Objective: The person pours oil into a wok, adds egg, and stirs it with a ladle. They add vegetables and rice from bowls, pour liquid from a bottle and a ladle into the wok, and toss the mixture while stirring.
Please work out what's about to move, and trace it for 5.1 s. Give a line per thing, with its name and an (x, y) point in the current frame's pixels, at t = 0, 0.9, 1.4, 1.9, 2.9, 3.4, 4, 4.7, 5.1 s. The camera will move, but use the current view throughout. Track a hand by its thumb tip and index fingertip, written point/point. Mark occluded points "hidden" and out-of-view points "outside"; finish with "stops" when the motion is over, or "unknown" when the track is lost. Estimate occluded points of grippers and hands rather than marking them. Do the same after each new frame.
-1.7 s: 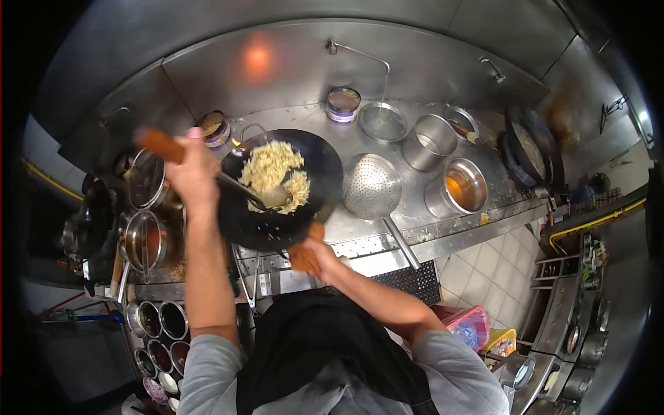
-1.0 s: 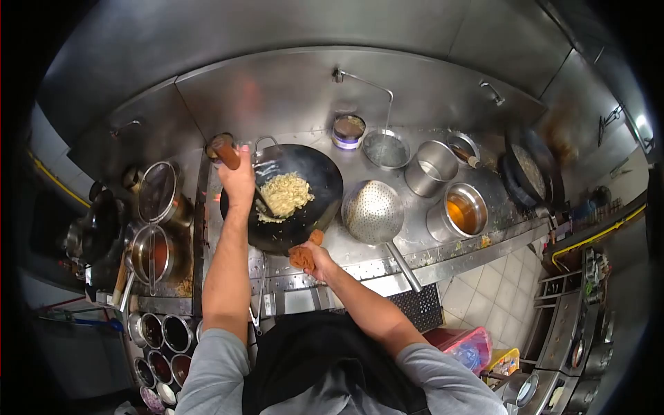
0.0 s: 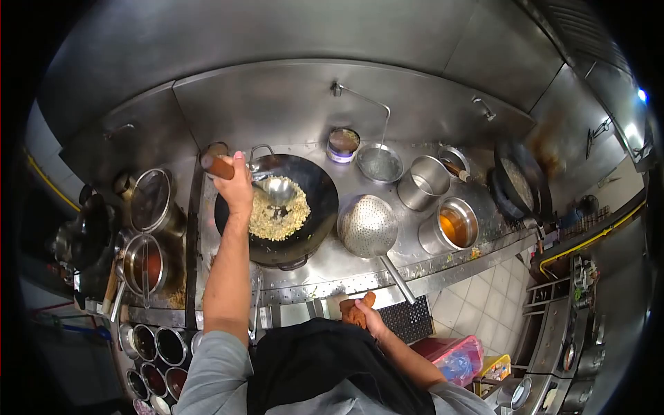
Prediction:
black wok: (277, 210) (277, 210) (277, 210) (286, 228) (289, 230) (289, 229) (293, 245) (285, 218) (284, 213)
metal ladle with wooden handle: (252, 182) (241, 194) (248, 195) (232, 200) (260, 233) (256, 225) (232, 224) (267, 269) (247, 253)
orange cloth: (356, 310) (358, 317) (321, 291) (311, 288) (300, 281) (300, 286) (324, 317) (302, 272) (307, 278)
portion of fried rice: (278, 210) (276, 209) (278, 207) (280, 230) (283, 235) (278, 227) (279, 208) (285, 212) (280, 205)
left hand: (244, 153)/(245, 170) (229, 152)/(227, 166) (242, 162)/(241, 178) (213, 140)/(210, 155) (240, 194)/(240, 211) (236, 190)/(237, 207) (203, 190)/(208, 211) (258, 310)/(261, 295) (248, 298)/(239, 276)
right hand: (358, 301)/(349, 306) (365, 305)/(353, 312) (329, 271)/(317, 284) (307, 271)/(301, 273) (303, 276)/(298, 280) (302, 281)/(296, 282) (319, 301)/(310, 301) (301, 263)/(294, 265) (307, 265)/(301, 271)

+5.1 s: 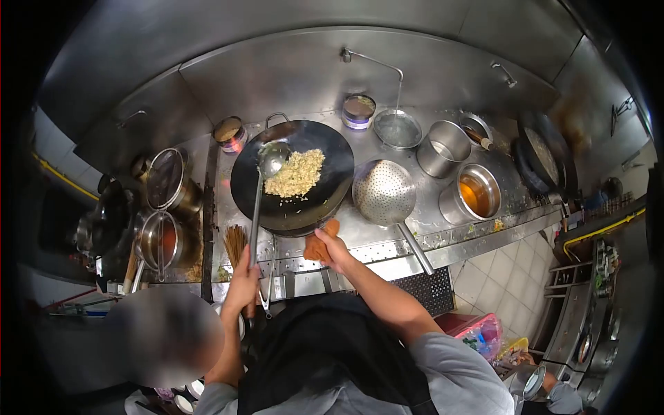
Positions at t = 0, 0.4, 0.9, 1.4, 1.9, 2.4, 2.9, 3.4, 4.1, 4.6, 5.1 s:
black wok: (293, 177) (290, 175) (289, 176) (285, 189) (294, 180) (299, 174) (299, 174) (287, 177) (284, 202) (293, 206) (290, 196)
metal ladle with wooden handle: (255, 220) (259, 210) (270, 206) (250, 245) (239, 244) (280, 191) (359, 105) (242, 207) (241, 266) (240, 271) (252, 272)
orange cloth: (319, 245) (341, 271) (305, 235) (301, 245) (309, 238) (344, 258) (348, 269) (305, 236) (322, 271) (329, 275) (343, 280)
portion of fried rice: (295, 173) (294, 175) (289, 169) (289, 201) (292, 193) (296, 186) (296, 186) (296, 186) (297, 190) (303, 196) (313, 183)
left hand: (256, 265)/(248, 243) (259, 241)/(254, 227) (260, 238)/(259, 214) (229, 291)/(231, 265) (227, 309)/(221, 281) (263, 245)/(261, 217) (354, 131)/(347, 111) (226, 263)/(221, 237) (226, 319)/(224, 293) (228, 328)/(221, 302) (246, 313)/(245, 292)
right hand: (318, 231)/(313, 237) (346, 254)/(337, 262) (311, 220)/(302, 231) (301, 241)/(295, 243) (307, 227)/(303, 229) (347, 243)/(338, 250) (359, 249)/(345, 262) (304, 227)/(299, 230) (321, 261)/(311, 262) (330, 268)/(319, 267) (340, 273)/(343, 264)

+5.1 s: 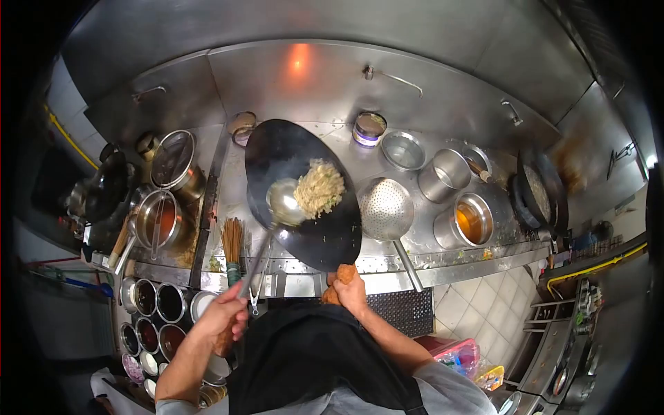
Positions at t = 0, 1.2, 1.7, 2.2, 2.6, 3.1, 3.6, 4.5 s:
black wok: (303, 195) (311, 212) (319, 200) (345, 224) (318, 319) outside (377, 405) (372, 392)
metal ladle with wooden handle: (255, 262) (257, 261) (303, 265) (331, 305) (359, 368) outside outside outside
orange cloth: (338, 284) (351, 291) (347, 256) (396, 282) (390, 306) (401, 368) (415, 356) (389, 362)
portion of fried rice: (319, 189) (297, 203) (323, 204) (302, 229) (301, 297) outside outside outside
left hand: (243, 301)/(243, 281) (239, 290)/(245, 281) (287, 300)/(289, 290) (337, 337)/(326, 323) (381, 388)/(364, 374) outside outside (444, 400)/(426, 412)
right hand: (337, 277)/(340, 269) (348, 288)/(349, 281) (348, 251)/(339, 253) (391, 276)/(386, 271) (387, 306)/(380, 307) (396, 373)/(390, 373) (409, 360)/(407, 363) (381, 362)/(386, 364)

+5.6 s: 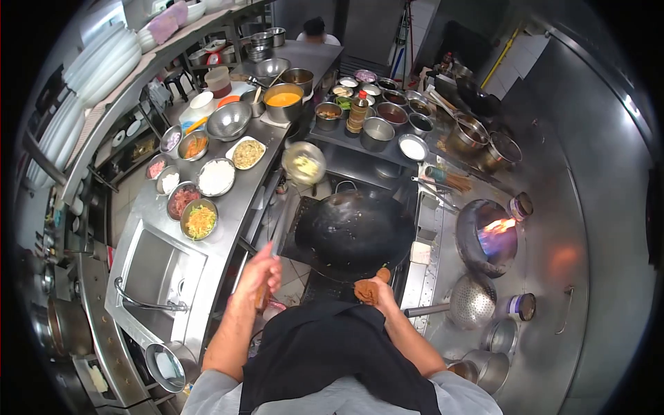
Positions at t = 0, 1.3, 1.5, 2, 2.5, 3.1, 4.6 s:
black wok: (356, 230) (405, 220) (442, 221) (485, 244) (492, 251) (494, 251) (498, 233)
metal ladle with wooden handle: (279, 228) (257, 168) (356, 173) (490, 259) (474, 344) (481, 345) (506, 225)
orange cloth: (369, 288) (410, 282) (433, 276) (457, 273) (462, 267) (466, 268) (447, 259)
left hand: (277, 259)/(272, 242) (263, 221)/(253, 198) (330, 228)/(333, 202) (453, 253)/(466, 251) (464, 324)/(469, 332) (479, 326)/(473, 336) (486, 208)/(494, 215)
right hand: (370, 278)/(360, 283) (416, 271)/(405, 271) (442, 267)/(433, 266) (465, 268)/(460, 264) (465, 265)/(461, 260) (467, 265)/(463, 262) (458, 262)/(450, 260)

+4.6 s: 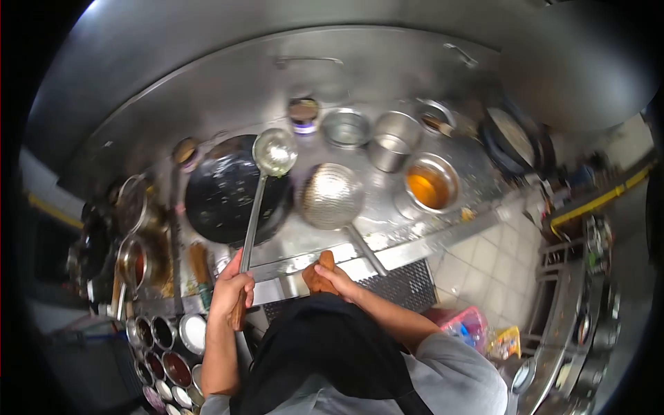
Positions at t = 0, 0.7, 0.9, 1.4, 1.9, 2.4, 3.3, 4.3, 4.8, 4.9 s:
metal ladle with wooden handle: (252, 226) (410, 220) (403, 219) (226, 206) (210, 218) (201, 301) outside outside outside outside
orange cloth: (319, 276) (397, 284) (384, 283) (332, 288) (319, 279) (309, 291) (276, 385) (278, 372) (283, 351) (283, 345)
left hand: (250, 277)/(245, 249) (405, 246)/(401, 224) (397, 238)/(394, 225) (227, 237)/(230, 213) (207, 248)/(204, 227) (225, 327)/(214, 309) outside outside outside outside
right hand: (319, 265)/(313, 268) (400, 278)/(391, 278) (389, 276)/(380, 276) (333, 282)/(330, 283) (318, 269)/(314, 271) (303, 285)/(300, 289) (269, 388)/(273, 386) (270, 374)/(275, 373) (275, 352)/(278, 355) (276, 345)/(279, 348)

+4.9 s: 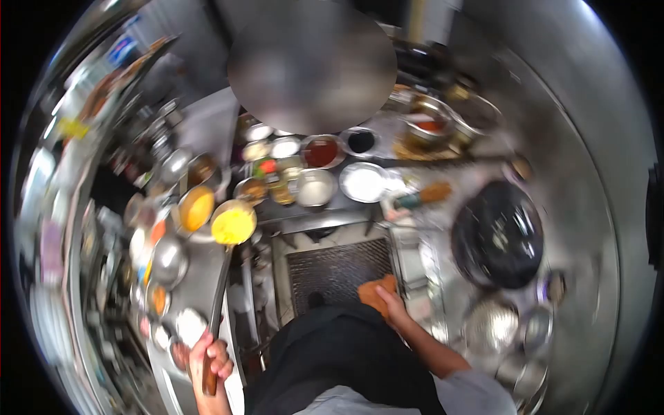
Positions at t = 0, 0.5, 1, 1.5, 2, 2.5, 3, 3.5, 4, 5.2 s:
metal ladle with wooden handle: (220, 295) (424, 231) (483, 215) (484, 210) (498, 217) (486, 215) (464, 223) stops
orange cloth: (376, 294) (429, 309) (420, 337) (427, 333) (428, 312) (425, 304) (422, 302) hidden hidden hidden
metal bowl of white rice: (191, 326) (191, 326) (191, 326) (191, 326) (191, 326) (191, 326) (191, 326) (191, 326) (195, 328) (327, 150)
left hand: (204, 335)/(215, 324) (375, 245)/(397, 244) (463, 225)/(470, 225) (459, 219)/(471, 207) (477, 222)/(491, 212) (453, 216)/(469, 209) (406, 245)/(411, 234) (218, 344)/(220, 339) (205, 339)/(205, 338) (249, 169)/(248, 170)
right hand: (379, 288)/(371, 287) (435, 307)/(428, 302) (428, 338)/(422, 333) (435, 337)/(430, 331) (426, 309)/(432, 308) (422, 301)/(436, 307) (416, 313)/(426, 310) (350, 292)/(352, 287) (326, 298)/(326, 291) (345, 171)/(345, 166)

